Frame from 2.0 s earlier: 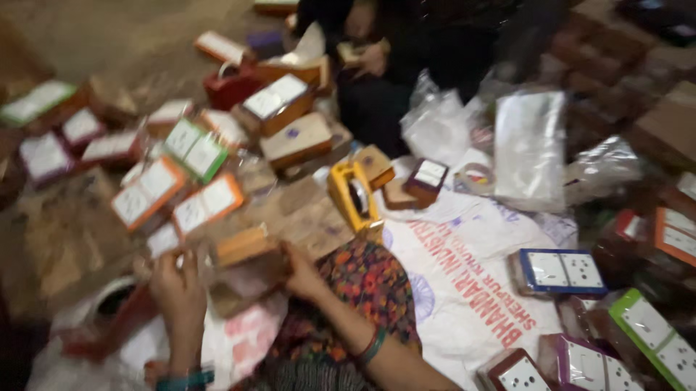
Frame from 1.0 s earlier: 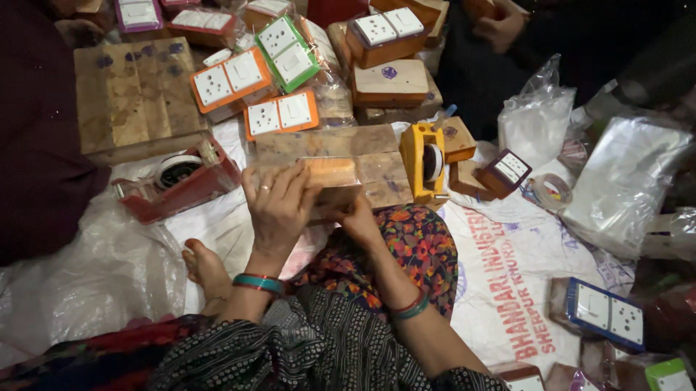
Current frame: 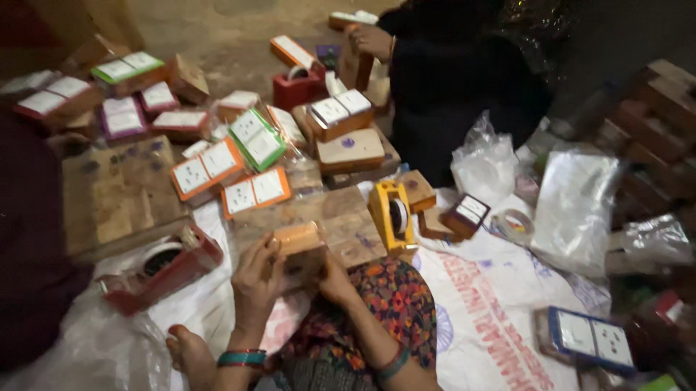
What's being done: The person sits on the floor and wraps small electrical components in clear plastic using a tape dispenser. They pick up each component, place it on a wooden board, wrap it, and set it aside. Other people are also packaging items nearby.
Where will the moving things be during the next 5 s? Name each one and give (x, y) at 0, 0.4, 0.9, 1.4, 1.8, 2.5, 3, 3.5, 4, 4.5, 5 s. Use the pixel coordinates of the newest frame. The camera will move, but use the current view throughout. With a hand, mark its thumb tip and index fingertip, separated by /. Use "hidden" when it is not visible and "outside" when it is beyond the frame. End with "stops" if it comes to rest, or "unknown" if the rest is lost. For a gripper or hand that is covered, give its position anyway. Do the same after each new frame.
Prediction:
green-rimmed wooden switch box in clear plastic: (298, 255) (304, 243) (307, 236) (299, 244) (300, 249) (310, 245) (312, 238) (313, 252) (318, 250) (304, 253) (306, 241)
left hand: (282, 256)/(276, 243) (284, 241)/(283, 231) (286, 230)/(275, 212) (275, 243)/(247, 218) (277, 248)/(245, 219) (289, 241)/(258, 212) (298, 242)/(288, 219) (303, 223)/(303, 216) (299, 226)/(295, 234) (301, 264)/(282, 234) (303, 249)/(287, 221)
right hand: (312, 276)/(310, 254) (405, 232)/(413, 213) (413, 215)/(411, 215) (428, 250)/(426, 249) (423, 246)/(421, 245) (293, 229)/(308, 222) (353, 196)/(356, 199) (323, 257)/(331, 225) (333, 248)/(337, 220) (317, 220)/(317, 201) (433, 221)/(436, 216)

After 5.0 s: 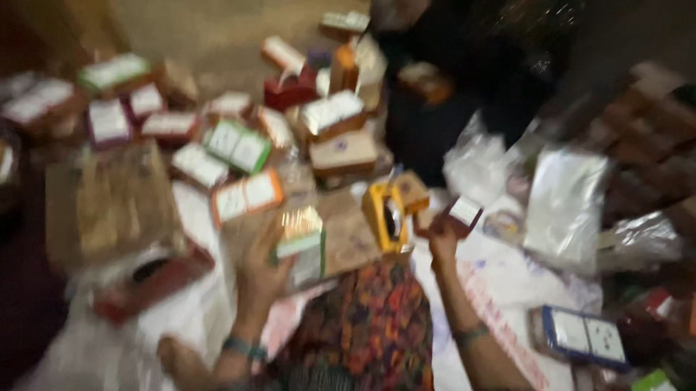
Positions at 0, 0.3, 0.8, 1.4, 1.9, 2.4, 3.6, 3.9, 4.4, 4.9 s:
green-rimmed wooden switch box in clear plastic: (299, 245) (302, 248) (303, 253) (305, 260) (311, 262) (306, 250) (324, 251) stops
left hand: (295, 254)/(279, 226) (276, 232)/(281, 218) (277, 238)/(282, 226) (282, 249)/(269, 221) (288, 254)/(253, 218) (286, 245)/(266, 215) (322, 270)/(306, 250) (317, 272)/(305, 256) (317, 274)/(314, 250) (319, 272)/(309, 234)
right hand: (426, 225)/(430, 220) (417, 236)/(414, 236) (426, 254)/(424, 254) (417, 224)/(416, 228) (284, 239)/(298, 228) (327, 243)/(329, 210) (406, 234)/(402, 235) (417, 235)/(415, 236) (403, 262)/(399, 263) (338, 240)/(340, 237)

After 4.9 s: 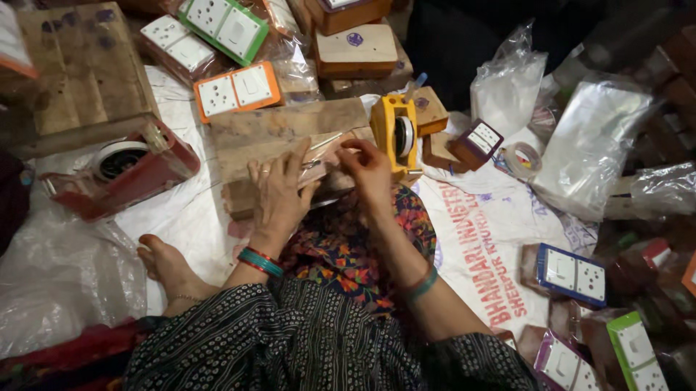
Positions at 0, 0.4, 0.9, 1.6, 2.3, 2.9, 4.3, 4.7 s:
left hand: (316, 184)/(309, 139) (316, 176)/(328, 150) (286, 201)/(277, 155) (286, 199)/(272, 168) (285, 199)/(270, 167) (289, 196)/(277, 166) (352, 172)/(351, 126) (315, 186)/(316, 144)
right hand: (340, 152)/(342, 149) (336, 170)/(352, 173) (410, 159)/(416, 156) (421, 177)/(428, 165) (442, 158)/(440, 154) (432, 175)/(427, 176) (302, 212)/(309, 197) (433, 166)/(434, 162)

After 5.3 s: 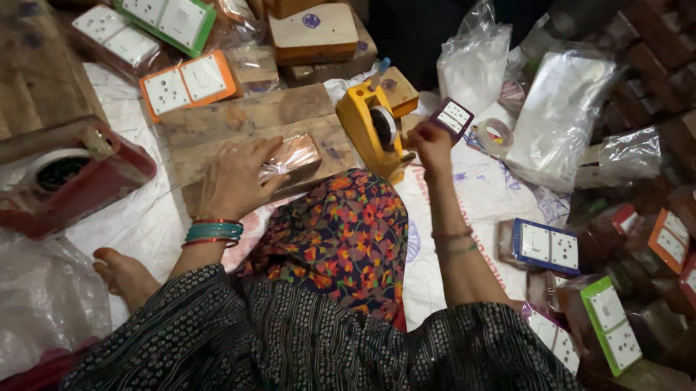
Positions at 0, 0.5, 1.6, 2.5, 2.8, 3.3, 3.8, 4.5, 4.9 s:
green-rimmed wooden switch box in clear plastic: (278, 164) (278, 162) (274, 150) (257, 151) (262, 146) (260, 152) (260, 151) (263, 149) (260, 143)
left hand: (286, 179)/(280, 139) (285, 181)/(280, 139) (297, 158)/(299, 135) (267, 211)/(265, 180) (295, 201)/(286, 154) (284, 206)/(276, 156) (289, 202)/(262, 145) (295, 196)/(267, 141) (296, 195)/(294, 154)
right hand: (410, 134)/(409, 133) (397, 191)/(391, 184) (312, 152)/(329, 152) (407, 133)/(416, 122) (407, 143)/(407, 139) (423, 166)/(420, 163) (397, 176)/(395, 174) (405, 164)/(402, 167) (309, 171)/(312, 166)

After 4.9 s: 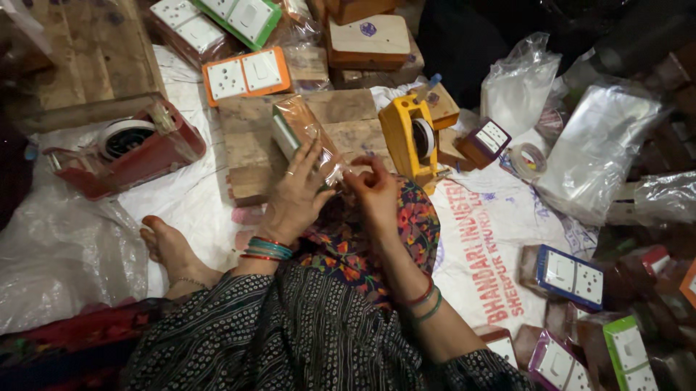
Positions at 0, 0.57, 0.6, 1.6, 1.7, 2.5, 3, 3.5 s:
green-rimmed wooden switch box in clear plastic: (308, 139) (306, 140) (306, 140) (306, 138) (309, 140) (315, 150) (315, 149) (322, 145)
left hand: (332, 193)/(339, 153) (333, 199)/(339, 156) (333, 202)/(340, 160) (220, 232)/(211, 211) (221, 231)/(212, 210) (218, 233)/(209, 211) (216, 234)/(207, 211) (225, 217)/(219, 205)
right hand: (347, 172)/(350, 167) (337, 186)/(353, 177) (335, 186)/(351, 176) (310, 164)/(338, 140) (320, 162)/(344, 146) (304, 190)/(337, 139) (305, 189)/(330, 136) (314, 176)/(326, 130)

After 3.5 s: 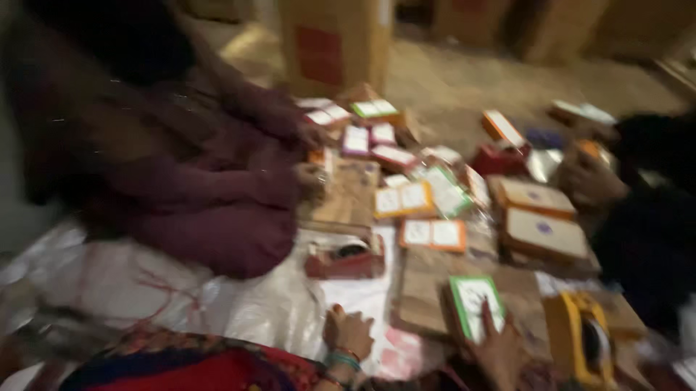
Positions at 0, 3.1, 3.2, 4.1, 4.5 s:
green-rimmed wooden switch box in clear plastic: (477, 311) outside outside hidden hidden
right hand: (459, 336)/(484, 299) outside outside outside/(426, 375) (427, 340)/(423, 333)

